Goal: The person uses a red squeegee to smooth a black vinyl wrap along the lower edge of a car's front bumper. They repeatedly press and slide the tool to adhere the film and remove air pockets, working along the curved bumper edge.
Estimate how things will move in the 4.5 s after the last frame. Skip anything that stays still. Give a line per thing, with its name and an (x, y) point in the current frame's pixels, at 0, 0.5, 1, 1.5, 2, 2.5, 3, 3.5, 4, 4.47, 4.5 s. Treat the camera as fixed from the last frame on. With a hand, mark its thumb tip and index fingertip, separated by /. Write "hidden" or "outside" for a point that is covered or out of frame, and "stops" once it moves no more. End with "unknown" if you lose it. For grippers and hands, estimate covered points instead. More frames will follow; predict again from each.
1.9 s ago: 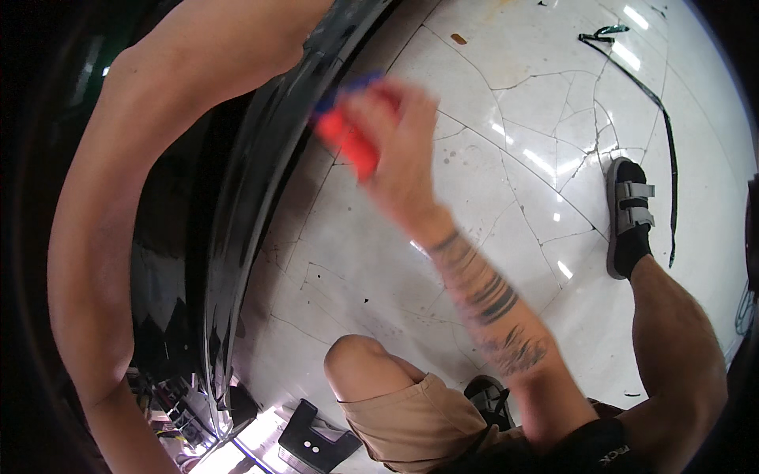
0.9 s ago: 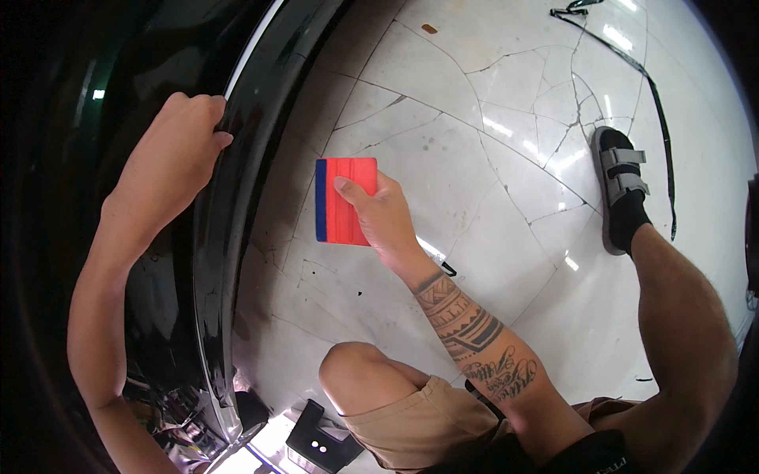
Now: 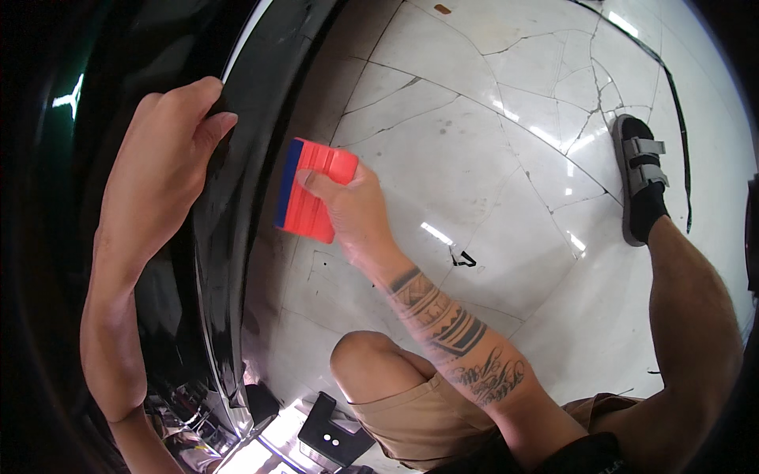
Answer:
red squeegee with blue felt edge: (315, 190) (271, 189) (334, 32) (320, 159) (319, 102) (273, 242) (336, 192) (277, 218) (265, 226) (260, 152) (279, 133)
black vinyl wrap film: (243, 148) (240, 127) (247, 119) (249, 137) (239, 164) (229, 169) (239, 187) (236, 175) (232, 176) (212, 210) (224, 197)
left hand: (225, 111)/(202, 124) (218, 116)/(199, 135) (216, 114)/(201, 125) (223, 108)/(216, 107) (209, 117)/(207, 86) (208, 111)/(207, 83) (212, 155)/(225, 94) (198, 154)/(210, 80) (196, 147)/(210, 89) (189, 158)/(202, 98) (196, 152)/(210, 92)
right hand: (301, 170)/(301, 165) (276, 157)/(275, 158) (338, 5)/(341, 7) (308, 133)/(316, 123) (293, 86)/(299, 91) (261, 230)/(265, 229) (321, 176)/(326, 168) (265, 202)/(268, 193) (254, 210)/(258, 201) (269, 116)/(271, 116) (281, 98)/(283, 99)

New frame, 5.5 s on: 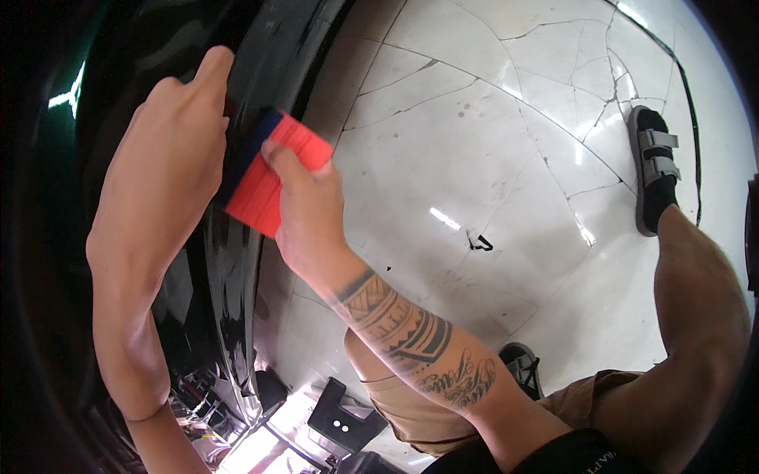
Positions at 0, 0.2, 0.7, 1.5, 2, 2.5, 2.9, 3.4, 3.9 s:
red squeegee with blue felt edge: (272, 172) (297, 94) (390, 69) outside hidden (362, 86) (354, 139) (367, 137) (331, 116)
black vinyl wrap film: (249, 118) (245, 156) (294, 39) (225, 36) outside (225, 114) (247, 114) (253, 124) (238, 117)
left hand: (205, 116)/(216, 75) (207, 124)/(213, 76) (232, 63)/(226, 37) (172, 17)/(145, 16) (191, 121)/(162, 125) (184, 88)/(171, 90) (185, 89)/(181, 79) (190, 59)/(187, 65) (174, 71)/(178, 75)
right hand: (272, 145)/(269, 142) (305, 56)/(306, 56) (397, 31)/(387, 28) outside unknown

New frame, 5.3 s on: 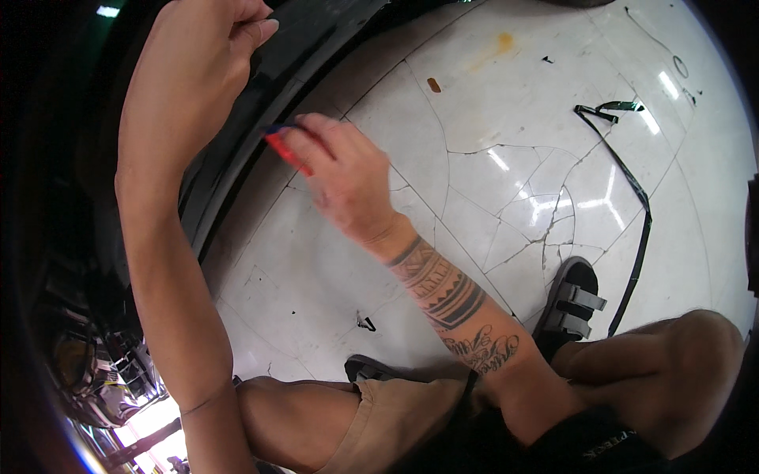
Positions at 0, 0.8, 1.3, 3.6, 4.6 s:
red squeegee with blue felt edge: (288, 147) (301, 149) (361, 67) (269, 142) outside
black vinyl wrap film: (270, 83) (248, 112) (258, 96) (246, 87) (297, 28)
left hand: (261, 26)/(251, 25) (277, 6)/(255, 15) (269, 6)/(254, 5) outside outside/(256, 8)
right hand: (296, 166)/(274, 138) (268, 164)/(218, 163) (350, 78)/(281, 67) (242, 175)/(217, 149) outside

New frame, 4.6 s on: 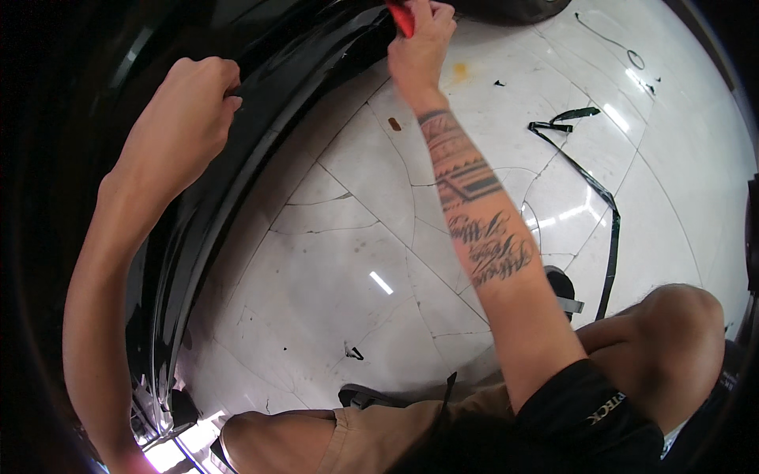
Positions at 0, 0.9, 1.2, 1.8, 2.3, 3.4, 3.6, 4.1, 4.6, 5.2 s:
red squeegee with blue felt edge: (402, 17) (239, 213) (246, 161) (338, 83) hidden (349, 57) (351, 57) (360, 39) (359, 38) (370, 45)
black vinyl wrap film: (255, 118) (222, 163) (197, 197) (269, 95) (348, 45) (327, 47) (326, 45) (339, 36) (353, 31) (377, 14)
left hand: (229, 98)/(219, 104) (235, 91)/(230, 88) (235, 95)/(222, 102) (236, 110)/(236, 89) outside outside outside outside outside outside
right hand: (401, 18)/outside (225, 237)/(205, 220) (238, 190)/(212, 159) (331, 101)/(330, 60) outside (344, 80)/(350, 38) (345, 77)/(353, 37) (362, 49)/(363, 53) (364, 46)/(364, 44) (385, 24)/(380, 29)

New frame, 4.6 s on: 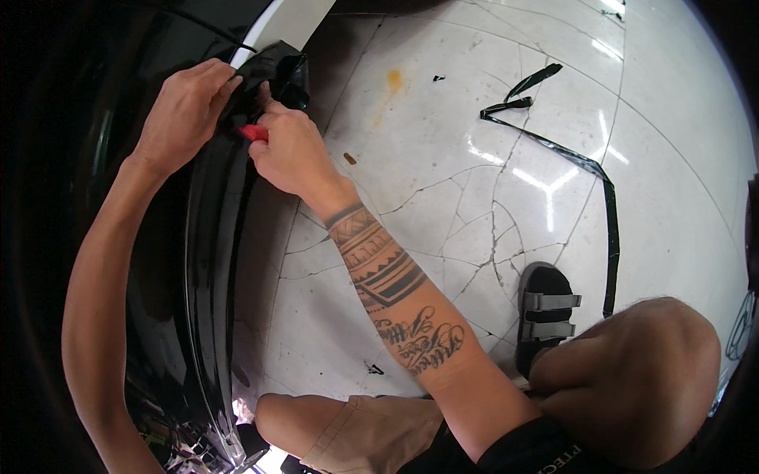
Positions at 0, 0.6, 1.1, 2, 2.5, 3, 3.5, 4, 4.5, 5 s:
red squeegee with blue felt edge: (253, 133) (264, 134) (275, 62) (264, 88) (261, 69) (326, 54) (290, 86) (257, 126) (239, 122) (254, 135)
black vinyl wrap film: (225, 160) (226, 145) (230, 120) (224, 125) (217, 160) (221, 175) (221, 169) (215, 174) (211, 194) (207, 216)
left hand: (234, 79)/(223, 87) (227, 70)/(201, 101) (219, 77)/(198, 106) (228, 76)/(204, 103) (207, 127)/(205, 101) (185, 196)/(179, 169) (196, 185)/(184, 178) (186, 189)/(181, 187) (189, 250)/(178, 225) (186, 257)/(182, 254)
right hand: (259, 140)/(261, 134) (268, 105)/(269, 110) (286, 30)/(281, 41) (255, 75)/(261, 82) (248, 65)/(259, 63) (299, 46)/(298, 49) (309, 80)/(260, 114) (266, 108)/(228, 128) (246, 105)/(226, 110) (265, 118)/(230, 145)

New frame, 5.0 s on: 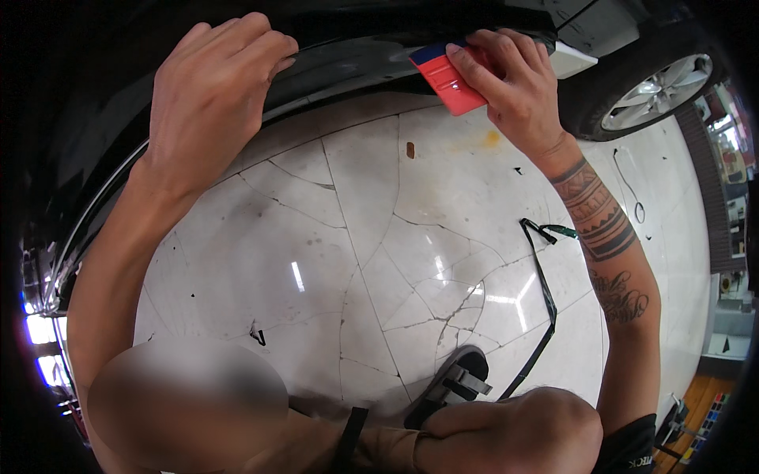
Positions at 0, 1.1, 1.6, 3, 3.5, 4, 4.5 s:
red squeegee with blue felt edge: (457, 76) (393, 58) (368, 94) (284, 141) (256, 142) (240, 164) (179, 186)
black vinyl wrap film: (350, 65) (275, 91) (257, 97) (178, 145) (162, 154) (159, 165) (119, 193)
left hand: (270, 65)/(278, 57) (182, 115)/(187, 100) (186, 111)/(186, 101) (131, 161)/(129, 153) (122, 172)/(122, 154) (104, 199)/(100, 185) (99, 204)/(93, 203)
right hand: (469, 76)/(443, 56) (434, 60)/(393, 41) (392, 90)/(354, 75) (316, 122)/(261, 122) (284, 121)/(220, 130) (274, 134)/(199, 149) (206, 168)/(152, 182)

